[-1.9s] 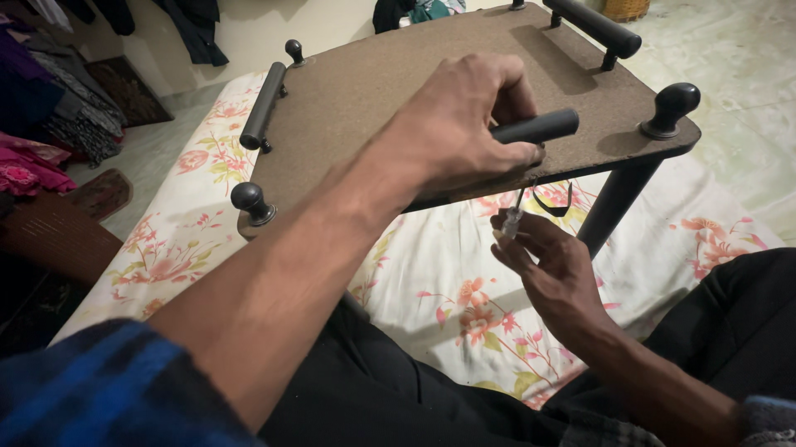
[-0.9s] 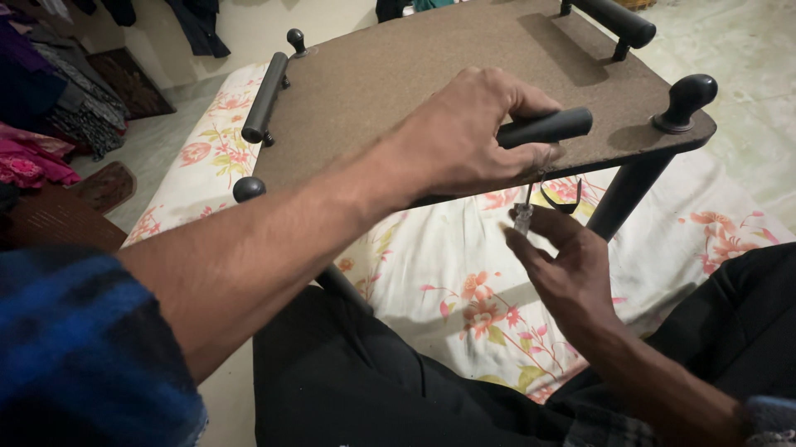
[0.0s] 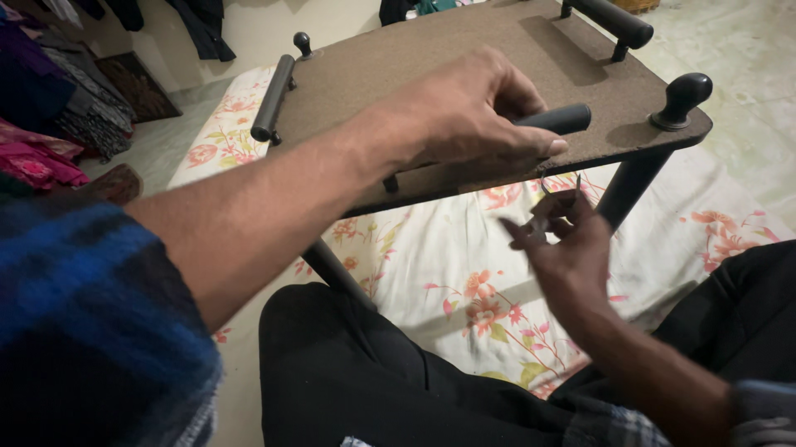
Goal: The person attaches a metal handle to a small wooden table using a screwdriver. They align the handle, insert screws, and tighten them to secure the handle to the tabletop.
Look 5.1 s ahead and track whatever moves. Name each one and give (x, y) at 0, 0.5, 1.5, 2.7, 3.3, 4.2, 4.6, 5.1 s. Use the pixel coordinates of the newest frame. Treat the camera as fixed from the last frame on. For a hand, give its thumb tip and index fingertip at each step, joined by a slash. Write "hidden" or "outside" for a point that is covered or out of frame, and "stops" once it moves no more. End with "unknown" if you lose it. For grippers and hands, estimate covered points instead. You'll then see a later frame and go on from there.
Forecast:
clear-handled screwdriver: (537, 228) (496, 344) (510, 342) (702, 102) (662, 236) (606, 225) (628, 216) (626, 216)
long black metal handle: (483, 139) (475, 139) (466, 142) (464, 137) (472, 136) (462, 134) (460, 133) (468, 136)
left hand: (554, 151)/(533, 146) (562, 136)/(554, 102) (545, 151)/(568, 120) (539, 149)/(549, 118) (537, 142)/(553, 100) (542, 142)/(563, 104) (531, 143)/(555, 104) (539, 141)/(557, 100)
right hand: (506, 217)/(535, 209) (510, 276)/(526, 255) (508, 349)/(503, 344) (592, 129)/(568, 106) (588, 214)/(568, 188) (576, 197)/(551, 179) (597, 185)/(546, 174) (603, 181)/(552, 172)

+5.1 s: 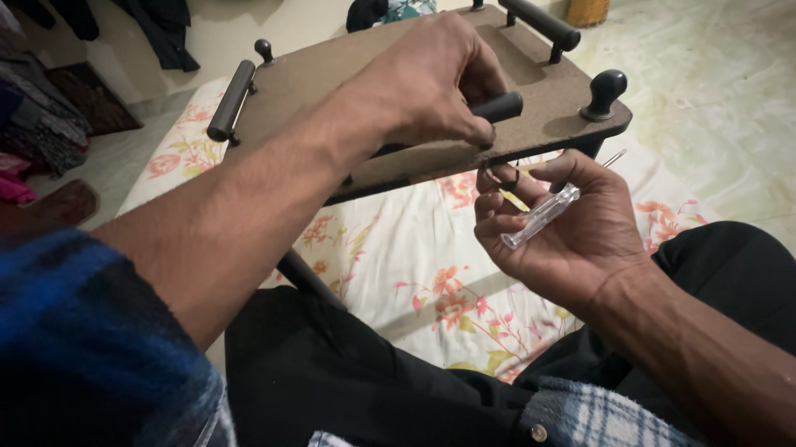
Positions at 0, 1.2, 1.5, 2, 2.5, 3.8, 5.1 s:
clear-handled screwdriver: (560, 201) (515, 215) (504, 208) (488, 203) (494, 193) (475, 196) (513, 223)
left hand: (484, 137)/(498, 99) (510, 141)/(498, 123) (511, 132)/(485, 121) (515, 131)/(484, 126) (510, 134)/(485, 125) (488, 135)/(503, 116) (477, 135)/(485, 119)
right hand: (537, 170)/(496, 165) (500, 178)/(505, 184) (490, 173)/(491, 179) (490, 165)/(493, 184) (488, 168)/(485, 182) (481, 149)/(480, 175) (492, 180)/(497, 179)

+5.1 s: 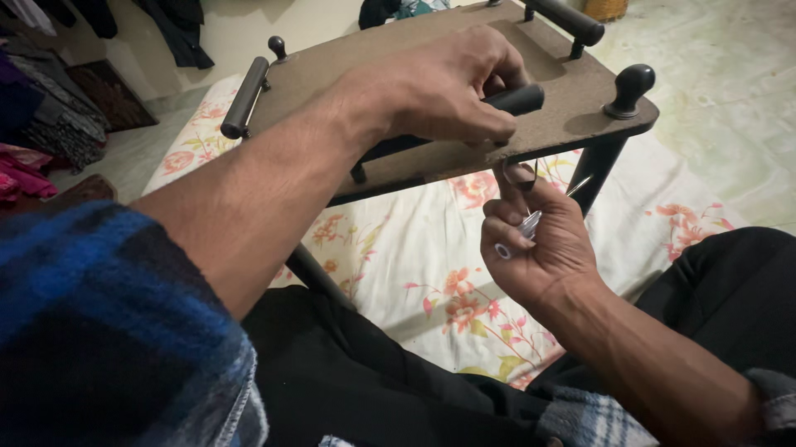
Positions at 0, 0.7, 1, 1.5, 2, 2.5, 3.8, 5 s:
clear-handled screwdriver: (535, 220) (541, 215) (541, 217) (544, 222) (544, 223) (542, 224) (510, 238) (509, 212)
long black metal handle: (435, 128) (428, 128) (435, 126) (438, 126) (442, 127) (436, 131) (435, 145) (434, 142)
left hand: (500, 129)/(507, 112) (492, 128)/(498, 114) (512, 121)/(503, 105) (507, 127)/(519, 80) (518, 129)/(532, 103) (537, 126)/(522, 86) (524, 184)/(494, 122) (525, 181)/(498, 120)
right hand: (514, 176)/(519, 174) (515, 167)/(522, 171) (518, 165)/(525, 166) (526, 169)/(530, 167) (523, 170)/(529, 166) (525, 176)/(531, 171) (502, 181)/(503, 185) (513, 169)/(497, 182)

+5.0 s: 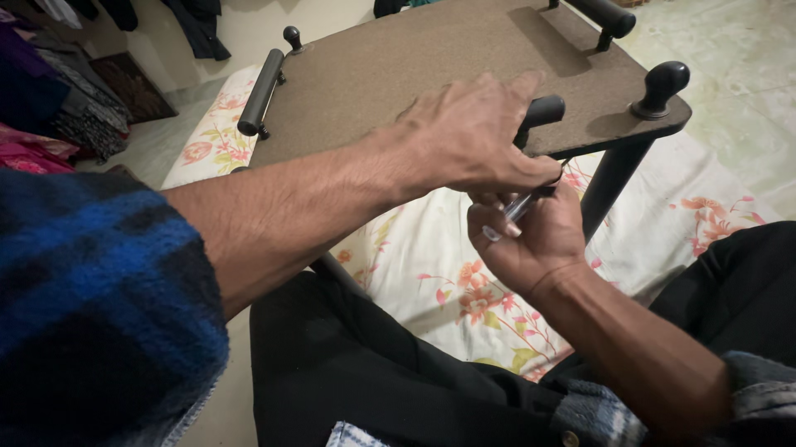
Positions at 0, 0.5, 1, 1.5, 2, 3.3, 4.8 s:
small wooden table with black legs: (445, 94) (445, 94) (440, 96) (445, 61) (483, 108) (406, 249) (396, 266)
clear-handled screwdriver: (522, 204) (549, 218) (567, 242) hidden hidden (496, 145) (435, 236)
long black metal handle: (448, 130) (448, 126) (448, 126) (461, 52) (462, 104) (471, 280) (462, 331)
left hand: (541, 172)/(514, 108) (557, 144)/(519, 60) (300, 128)/(229, 118) (302, 125)/(291, 139) (546, 210)/(560, 205) (334, 307)/(419, 238) (331, 342)/(384, 291)
right hand: (528, 160)/(512, 173) (539, 167)/(521, 169) (575, 174)/(549, 188) (646, 8)/(649, 34) (529, 70)/(550, 54) (489, 178)/(478, 146) (430, 241)/(427, 163)

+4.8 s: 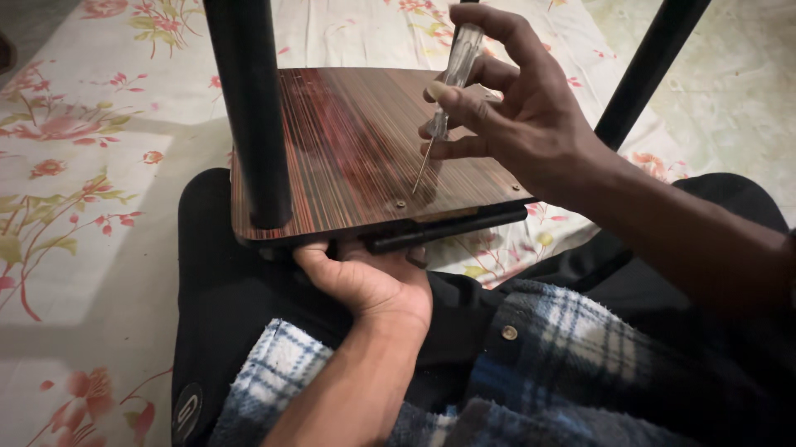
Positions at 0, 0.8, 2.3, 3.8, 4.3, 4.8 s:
clear-handled screwdriver: (445, 106) (434, 126) (442, 118) (436, 154) (421, 164) (428, 172)
long black metal handle: (448, 230) (452, 234) (429, 231) (454, 230) (454, 242) (454, 242)
left hand: (298, 226)/(361, 187) (298, 230)/(367, 195) (297, 232)/(370, 199) (302, 231)/(370, 203) (300, 257)/(344, 258) (377, 280)/(373, 210)
right hand: (444, 102)/(450, 10) (456, 83)/(442, 39) (461, 79)/(462, 59) (445, 153)/(461, 144) (452, 165)/(436, 144) (449, 183)/(437, 150)

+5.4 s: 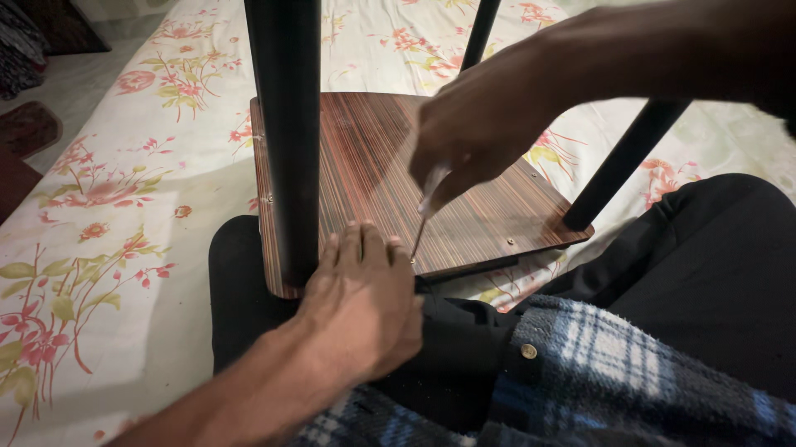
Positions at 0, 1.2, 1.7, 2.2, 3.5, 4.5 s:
clear-handled screwdriver: (429, 199) (553, 191) (549, 191) (542, 192) (542, 209) (530, 221)
left hand: (410, 298)/(388, 245) (491, 284)/(506, 237) (492, 282)/(507, 238) (490, 283)/(508, 240) (480, 274)/(505, 238) (484, 274)/(509, 240)
right hand: (437, 213)/(447, 192) (570, 193)/(545, 182) (567, 196)/(538, 181) (557, 199)/(528, 187) (571, 210)/(552, 189) (529, 215)/(592, 218)

